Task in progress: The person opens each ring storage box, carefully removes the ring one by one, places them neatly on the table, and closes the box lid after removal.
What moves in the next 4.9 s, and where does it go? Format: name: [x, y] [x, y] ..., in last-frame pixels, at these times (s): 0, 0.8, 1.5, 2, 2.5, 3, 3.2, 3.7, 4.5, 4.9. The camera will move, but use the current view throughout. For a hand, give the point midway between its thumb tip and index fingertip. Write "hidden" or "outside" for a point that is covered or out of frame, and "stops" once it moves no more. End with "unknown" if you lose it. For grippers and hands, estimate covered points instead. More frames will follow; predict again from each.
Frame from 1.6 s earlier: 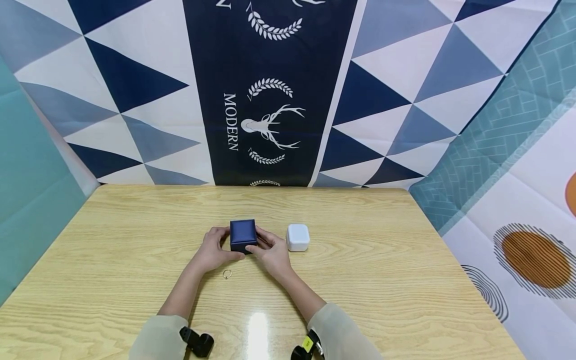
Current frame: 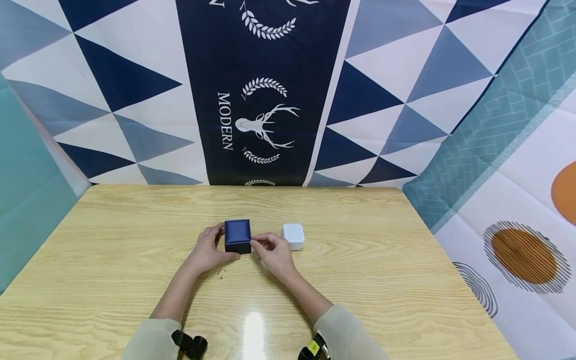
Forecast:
left hand: [240, 238] [233, 231] [248, 232] [263, 234] [274, 237] [286, 238] [293, 241] stops
right hand: [261, 242] [272, 238] [290, 231] [304, 229] [313, 230] [316, 231] [317, 232] [317, 233] [313, 234] [310, 234]

